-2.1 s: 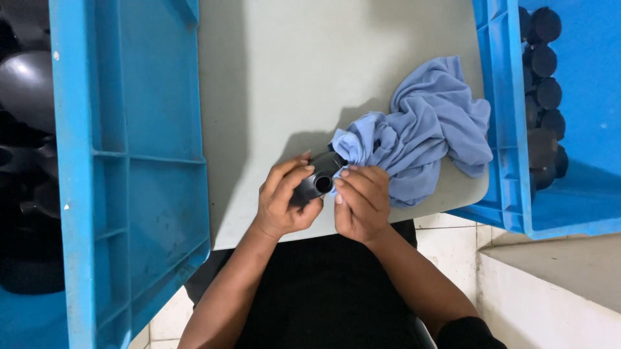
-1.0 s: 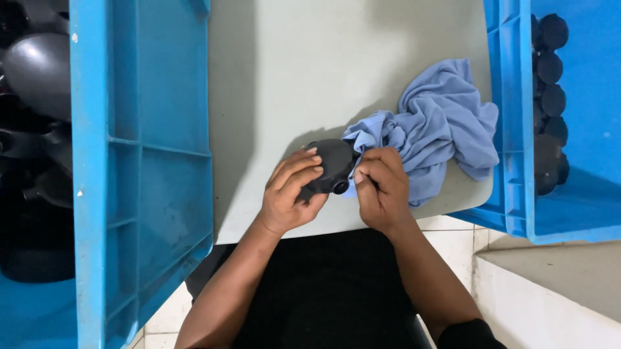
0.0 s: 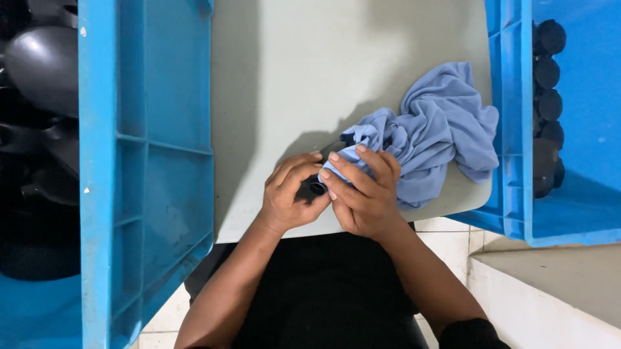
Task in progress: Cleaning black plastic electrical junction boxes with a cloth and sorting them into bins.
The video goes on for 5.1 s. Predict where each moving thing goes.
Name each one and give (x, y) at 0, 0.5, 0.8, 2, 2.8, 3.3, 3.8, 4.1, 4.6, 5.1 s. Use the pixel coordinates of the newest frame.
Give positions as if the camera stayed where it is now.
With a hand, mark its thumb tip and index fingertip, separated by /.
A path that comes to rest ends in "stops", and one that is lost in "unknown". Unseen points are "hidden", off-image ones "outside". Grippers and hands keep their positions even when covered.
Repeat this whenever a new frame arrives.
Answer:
left hand: (330, 182)/(321, 169) (326, 182)/(332, 160) (332, 187)/(335, 164) (330, 187)/(328, 176) (334, 183)/(335, 172) (327, 180)/(329, 163) (331, 200)/(335, 169) (322, 179)/(318, 159) (327, 181)/(326, 162) (333, 186)/(328, 163)
right hand: (334, 184)/(320, 173) (349, 190)/(343, 183) (332, 198)/(339, 165) (346, 192)/(342, 186) (345, 197)/(333, 179) (341, 204)/(331, 188) (322, 200)/(329, 192) (346, 192)/(341, 176) (348, 180)/(334, 175) (325, 209)/(326, 168)

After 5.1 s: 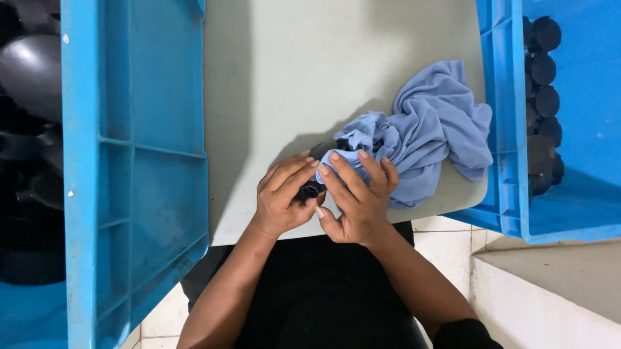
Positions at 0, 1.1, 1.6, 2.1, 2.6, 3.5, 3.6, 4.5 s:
left hand: (325, 186)/(319, 164) (318, 184)/(316, 164) (311, 178)/(305, 161) (316, 183)/(311, 160) (325, 187)/(311, 170) (316, 181)/(309, 171) (321, 184)/(318, 167) (322, 182)/(316, 168)
right hand: (317, 209)/(317, 169) (312, 222)/(323, 180) (326, 212)/(320, 187) (334, 187)/(324, 187) (344, 184)/(337, 176) (351, 181)/(343, 175) (338, 188)/(331, 185) (319, 206)/(327, 164)

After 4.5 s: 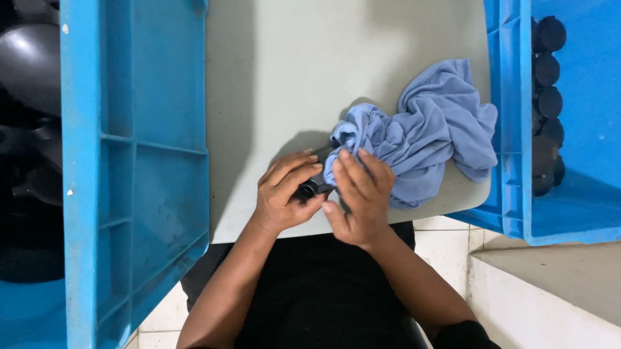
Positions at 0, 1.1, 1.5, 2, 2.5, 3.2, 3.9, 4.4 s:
left hand: (326, 180)/(321, 166) (321, 179)/(309, 162) (322, 183)/(313, 162) (325, 187)/(316, 165) (329, 192)/(318, 169) (328, 187)/(322, 167) (327, 186)/(321, 171) (331, 186)/(330, 175)
right hand: (323, 205)/(333, 163) (328, 202)/(343, 153) (303, 225)/(312, 180) (310, 217)/(324, 167) (315, 213)/(328, 174) (355, 191)/(353, 190) (358, 183)/(353, 175) (363, 179)/(351, 174)

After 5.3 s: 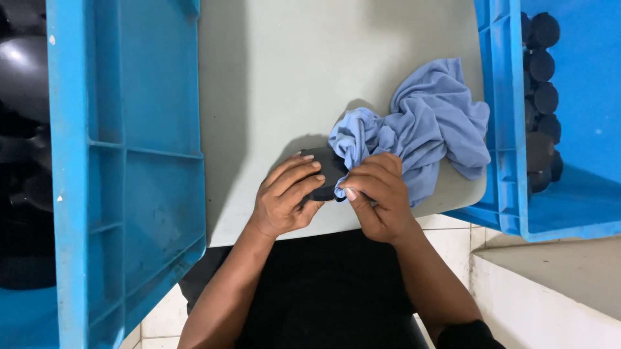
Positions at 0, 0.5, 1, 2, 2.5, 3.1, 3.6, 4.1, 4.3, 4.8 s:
left hand: (325, 188)/(327, 177) (324, 194)/(328, 175) (325, 190)/(319, 168) (325, 189)/(326, 176) (322, 183)/(319, 166) (315, 185)/(320, 167) (308, 185)/(323, 175) (313, 187)/(331, 181) (312, 188)/(328, 181) (325, 191)/(328, 184)
right hand: (349, 188)/(340, 190) (336, 191)/(330, 187) (345, 192)/(334, 194) (363, 190)/(355, 180) (346, 188)/(344, 177) (341, 190)/(335, 183) (335, 192)/(328, 185) (354, 162)/(352, 174) (367, 153)/(358, 156) (337, 179)/(340, 148)

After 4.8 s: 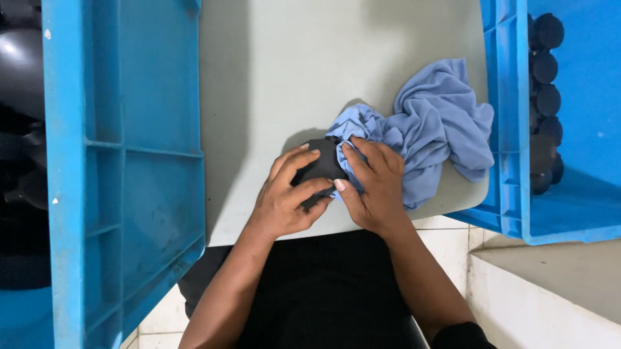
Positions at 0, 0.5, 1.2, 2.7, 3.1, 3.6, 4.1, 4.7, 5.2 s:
left hand: (327, 192)/(330, 184) (322, 193)/(318, 159) (322, 198)/(309, 153) (327, 191)/(318, 142) (329, 196)/(314, 141) (325, 194)/(314, 141) (327, 197)/(316, 147) stops
right hand: (339, 179)/(342, 148) (326, 192)/(329, 150) (316, 184)/(322, 140) (325, 188)/(328, 159) (333, 167)/(329, 148) (332, 193)/(326, 175) (334, 156)/(328, 144) (338, 183)/(325, 168) (333, 172)/(327, 150)

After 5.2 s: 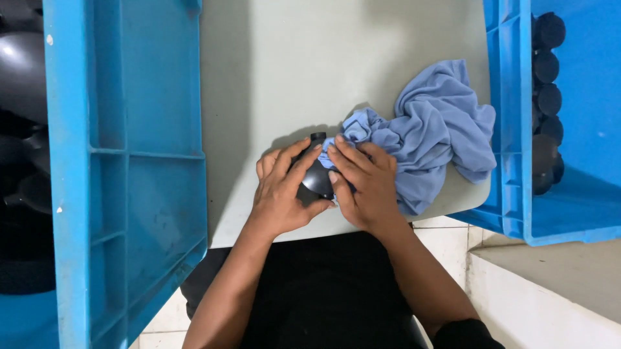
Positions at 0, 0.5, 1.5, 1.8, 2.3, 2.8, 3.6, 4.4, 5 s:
black plastic junction box: (319, 169) (321, 168) (317, 174) (319, 176) (317, 175) (320, 178) (315, 170) (316, 167) (302, 174)
light blue cloth: (423, 136) (424, 139) (424, 139) (424, 136) (422, 136) (424, 137) (420, 137) (422, 136) (402, 138)
left hand: (329, 205)/(320, 146) (331, 205)/(322, 145) (322, 207)/(309, 153) (324, 201)/(319, 146) (332, 210)/(310, 152) (322, 205)/(318, 156) (326, 200)/(306, 142) (321, 196)/(301, 144) (316, 198)/(282, 143)
right hand: (335, 173)/(329, 150) (323, 201)/(326, 166) (314, 199)/(324, 155) (313, 192)/(325, 146) (312, 209)/(324, 162) (311, 205)/(330, 153) (300, 232)/(301, 186) (308, 223)/(312, 182) (277, 227)/(284, 186)

